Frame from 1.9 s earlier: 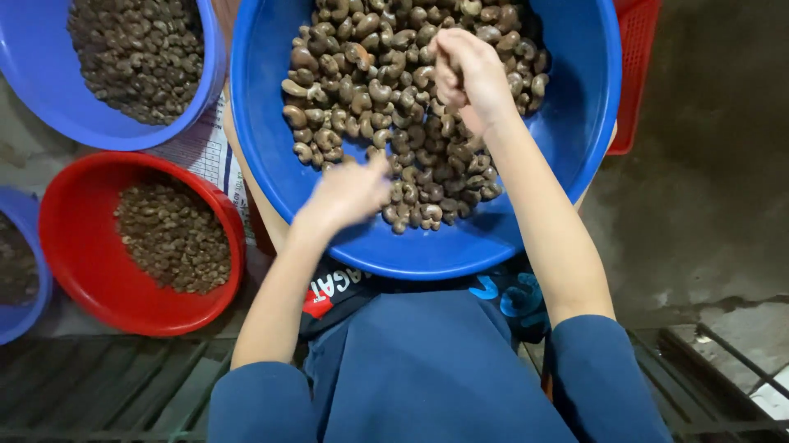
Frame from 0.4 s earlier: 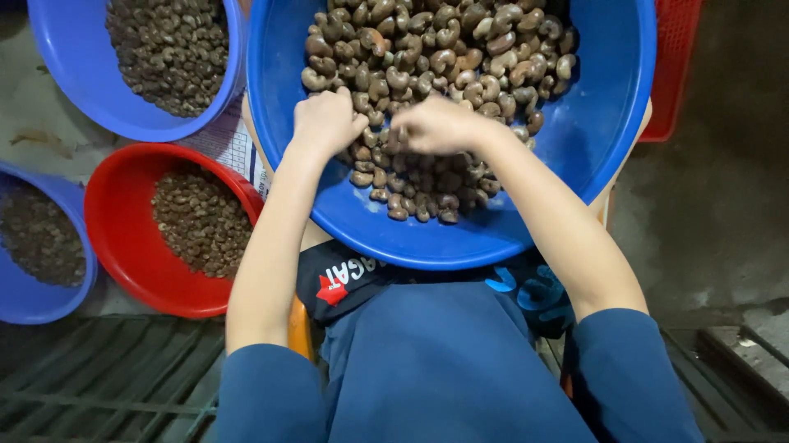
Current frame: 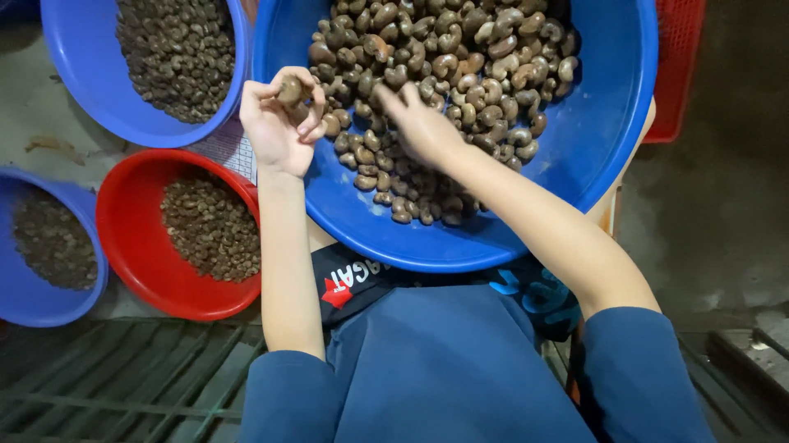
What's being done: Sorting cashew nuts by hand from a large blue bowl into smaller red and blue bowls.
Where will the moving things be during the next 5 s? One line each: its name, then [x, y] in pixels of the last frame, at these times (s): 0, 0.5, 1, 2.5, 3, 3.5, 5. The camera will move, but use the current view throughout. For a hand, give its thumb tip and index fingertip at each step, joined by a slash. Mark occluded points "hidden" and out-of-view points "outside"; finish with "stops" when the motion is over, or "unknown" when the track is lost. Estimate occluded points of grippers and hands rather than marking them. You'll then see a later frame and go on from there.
pile of raw cashew nuts: [441, 92] [442, 89] [439, 102] [405, 101] [405, 101] [423, 110] [442, 102]
handful of cashew nuts: [293, 96] hidden hidden hidden [689, 141] hidden hidden
left hand: [275, 81]/[305, 84] [348, 132]/[337, 131] [349, 127]/[339, 131] [576, 129]/[592, 112] [490, 99]/[478, 102] [339, 123]/[339, 120] [413, 178]/[408, 187]
right hand: [407, 124]/[373, 87] [425, 130]/[404, 123] [438, 86]/[409, 61] [564, 107]/[559, 98] [724, 131]/[714, 124] [523, 35]/[529, 14] [440, 92]/[399, 61]

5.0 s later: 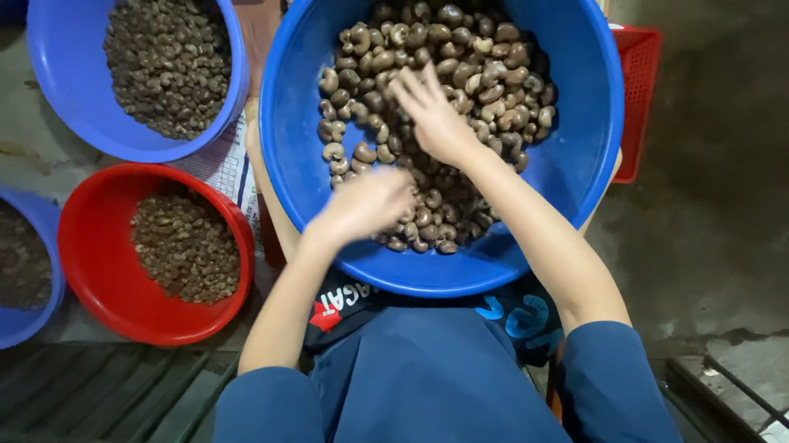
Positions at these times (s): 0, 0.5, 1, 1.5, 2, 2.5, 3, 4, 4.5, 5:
pile of raw cashew nuts: [434, 123] [436, 123] [426, 124] [436, 114] [430, 115] [424, 114] [418, 118] [416, 121] stops
left hand: [403, 193]/[397, 201] [387, 137]/[377, 112] [437, 213]/[425, 181] [389, 146]/[393, 138] [386, 97]/[383, 62] [401, 138]/[397, 117] [423, 202]/[419, 186] [414, 177]/[422, 155] [383, 99]/[383, 75] [415, 83]/[413, 49]
right hand: [430, 114]/[394, 82] [419, 195]/[375, 196] [473, 112]/[444, 70] [426, 125]/[414, 100] [417, 230]/[377, 201] [427, 198]/[391, 181] [455, 56]/[424, 11] [467, 147]/[415, 137] [395, 165]/[381, 129] [432, 200]/[387, 177]

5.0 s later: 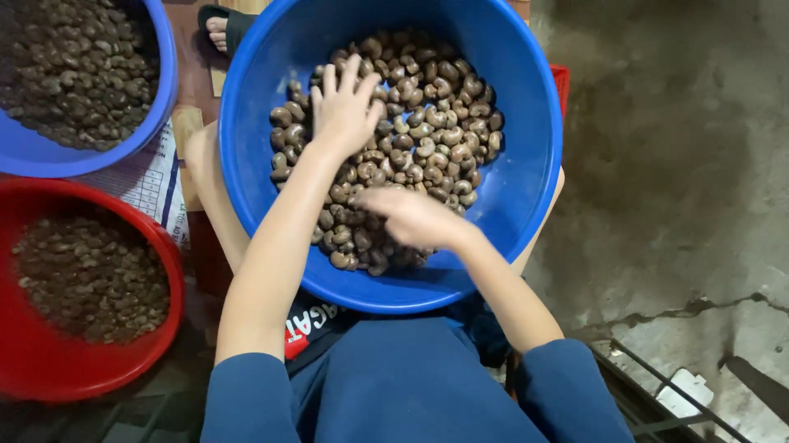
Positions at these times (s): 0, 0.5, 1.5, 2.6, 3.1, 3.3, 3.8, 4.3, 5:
left hand: [379, 107]/[375, 75] [420, 187]/[421, 162] [356, 126]/[356, 110] [360, 127]/[356, 116] [370, 83]/[384, 108] [380, 76]/[373, 104] [387, 168]/[386, 143] [370, 103]/[369, 90] [393, 177]/[388, 157]
right hand: [405, 219]/[360, 198] [452, 109]/[450, 62] [417, 200]/[379, 185] [352, 278]/[309, 255] [429, 155]/[421, 138] [414, 174]/[414, 158] [430, 128]/[435, 117] [442, 160]/[442, 139] [484, 138]/[488, 121]

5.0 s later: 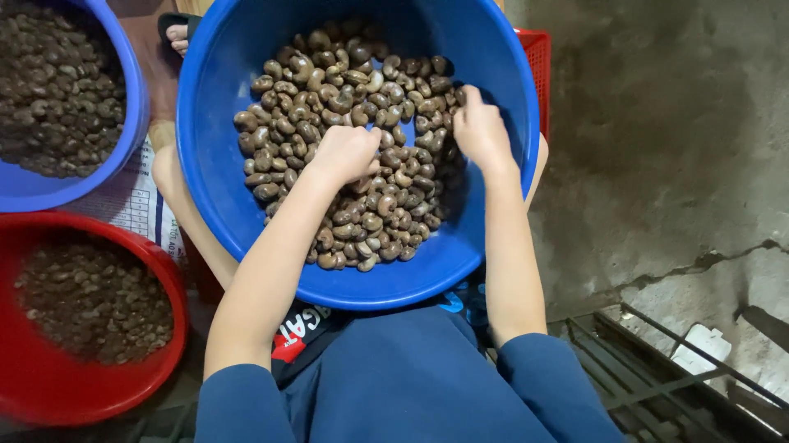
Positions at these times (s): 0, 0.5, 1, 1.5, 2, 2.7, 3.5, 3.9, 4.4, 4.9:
pile of raw cashew nuts: [351, 145] [357, 147] [359, 140] [368, 133] [368, 133] [352, 135] stops
handful of cashew nuts: hidden hidden hidden [489, 173] [611, 165] hidden hidden hidden hidden hidden
left hand: [372, 163]/[365, 143] [355, 128]/[345, 113] [394, 140]/[380, 130] [499, 154]/[491, 139] [604, 205]/[599, 193] [313, 200]/[307, 189] [315, 226]/[309, 219] [313, 190]/[299, 179] [311, 189]/[301, 190] [338, 205]/[337, 200]
right hand: [460, 111]/[462, 92] [387, 197]/[365, 172] [380, 226]/[383, 220] [513, 135]/[496, 132] [621, 160]/[610, 149] [394, 191]/[386, 193] [380, 191]/[367, 183] [342, 236]/[324, 235] [377, 94]/[356, 73] [406, 222]/[393, 193]

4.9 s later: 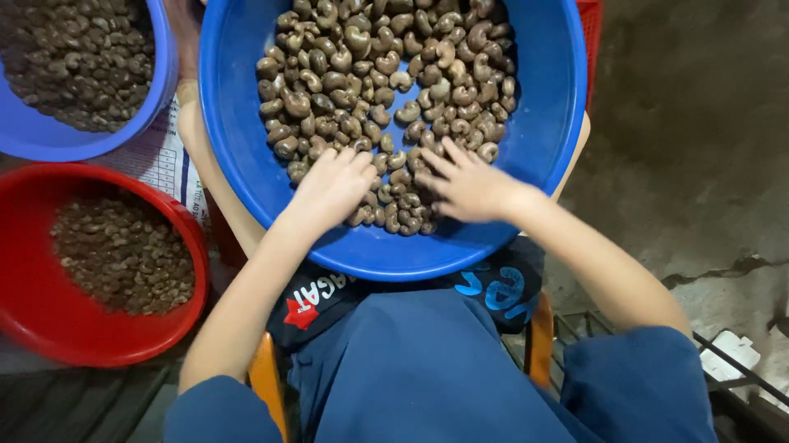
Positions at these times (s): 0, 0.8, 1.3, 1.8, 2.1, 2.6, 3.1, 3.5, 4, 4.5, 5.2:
left hand: [363, 178]/[362, 173] [378, 208]/[370, 205] [353, 165]/[351, 168] [315, 98]/[333, 103] [316, 69]/[315, 97] [331, 146]/[329, 149] [313, 79]/[312, 113] [314, 77]/[325, 80] [656, 168]/[635, 153] [403, 40]/outside [439, 238]/[438, 208]
right hand: [432, 201]/[421, 170] [422, 153]/[409, 142] [432, 163]/[425, 151] [379, 59]/[386, 82] [369, 162]/[360, 151] [389, 144]/[368, 143] [358, 152]/[360, 138] [409, 114]/[395, 115] [605, 99]/[577, 95] [670, 119]/[665, 111] [409, 54]/[419, 0]

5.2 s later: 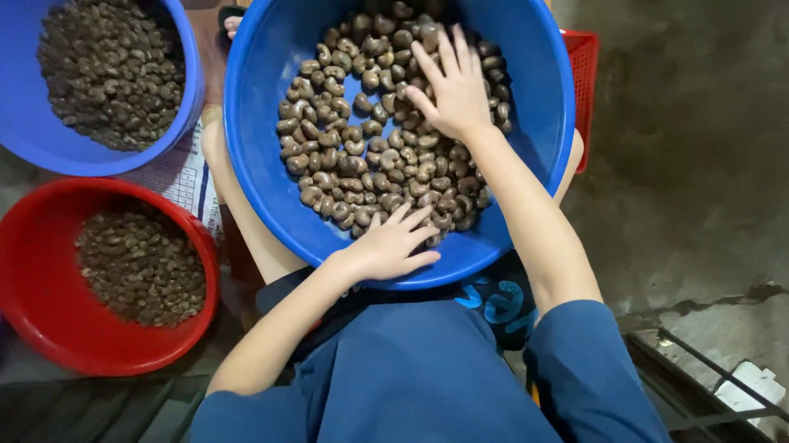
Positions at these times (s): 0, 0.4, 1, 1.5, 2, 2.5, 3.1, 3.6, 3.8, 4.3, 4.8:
pile of raw cashew nuts: [392, 126] [392, 127] [389, 130] [382, 128] [385, 136] [381, 138] [377, 133] [382, 135] [375, 134] stops
left hand: [434, 255]/[433, 228] [355, 171]/[342, 143] [336, 120]/[314, 89] [429, 107]/[427, 89] [453, 209]/[464, 188] [360, 223]/[366, 212] [441, 240]/[456, 221] [379, 176]/[388, 148] [364, 144]/[373, 111] [360, 146]/[361, 138] [364, 175]/[363, 153]
right hand: [406, 87]/[414, 41] [343, 202]/[332, 152] [436, 118]/[462, 77] [327, 245]/[328, 219] [380, 280]/[367, 258] [466, 160]/[467, 141] [459, 110]/[460, 89] [466, 88]/[464, 86] [458, 125]/[444, 129] [455, 168]/[457, 156] [438, 152]/[442, 141]

